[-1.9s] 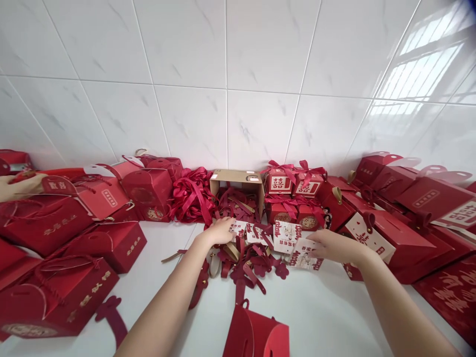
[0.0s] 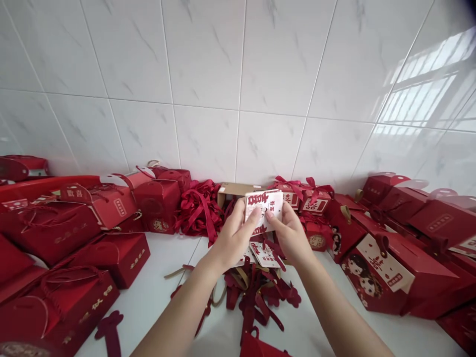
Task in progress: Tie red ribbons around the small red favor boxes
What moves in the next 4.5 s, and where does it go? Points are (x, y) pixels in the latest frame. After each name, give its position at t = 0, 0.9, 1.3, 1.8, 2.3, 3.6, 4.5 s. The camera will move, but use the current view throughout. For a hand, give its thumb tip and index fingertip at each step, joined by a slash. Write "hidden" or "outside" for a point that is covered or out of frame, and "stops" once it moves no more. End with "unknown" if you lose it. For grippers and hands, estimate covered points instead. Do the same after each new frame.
bunch of white and red printed cards: (263, 210) (238, 250) (244, 217) (243, 210) (224, 198) (263, 222) (273, 234)
left hand: (259, 208)/(262, 200) (243, 237)/(238, 241) (234, 213)/(234, 203) (239, 205)/(236, 197) (221, 197)/(216, 189) (260, 222)/(252, 198) (270, 255)/(272, 212)
right hand: (270, 209)/(269, 199) (281, 239)/(275, 241) (272, 217)/(270, 217) (271, 211)/(251, 219) (252, 251)/(259, 244) (276, 210)/(272, 213) (268, 232)/(270, 219)

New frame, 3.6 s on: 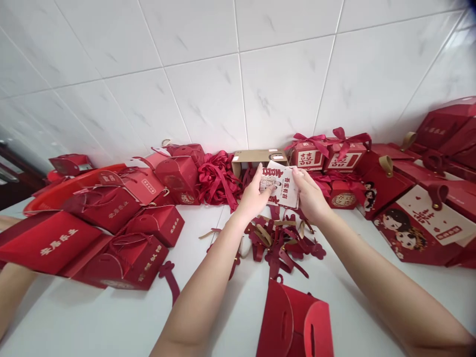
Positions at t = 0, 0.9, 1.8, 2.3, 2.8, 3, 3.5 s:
bunch of white and red printed cards: (279, 184) (291, 195) (278, 108) (262, 154) stops
left hand: (276, 185)/(265, 162) (290, 215)/(288, 173) (207, 168)/(147, 130) (203, 174)/(153, 139) (200, 175)/(144, 142) (199, 176)/(143, 142) (203, 176)/(150, 142)
right hand: (293, 169)/(289, 173) (285, 194)/(287, 180) (285, 133)/(278, 123) (254, 163)/(264, 152) (260, 168)/(260, 148) (264, 165)/(259, 144) (267, 160)/(261, 130)

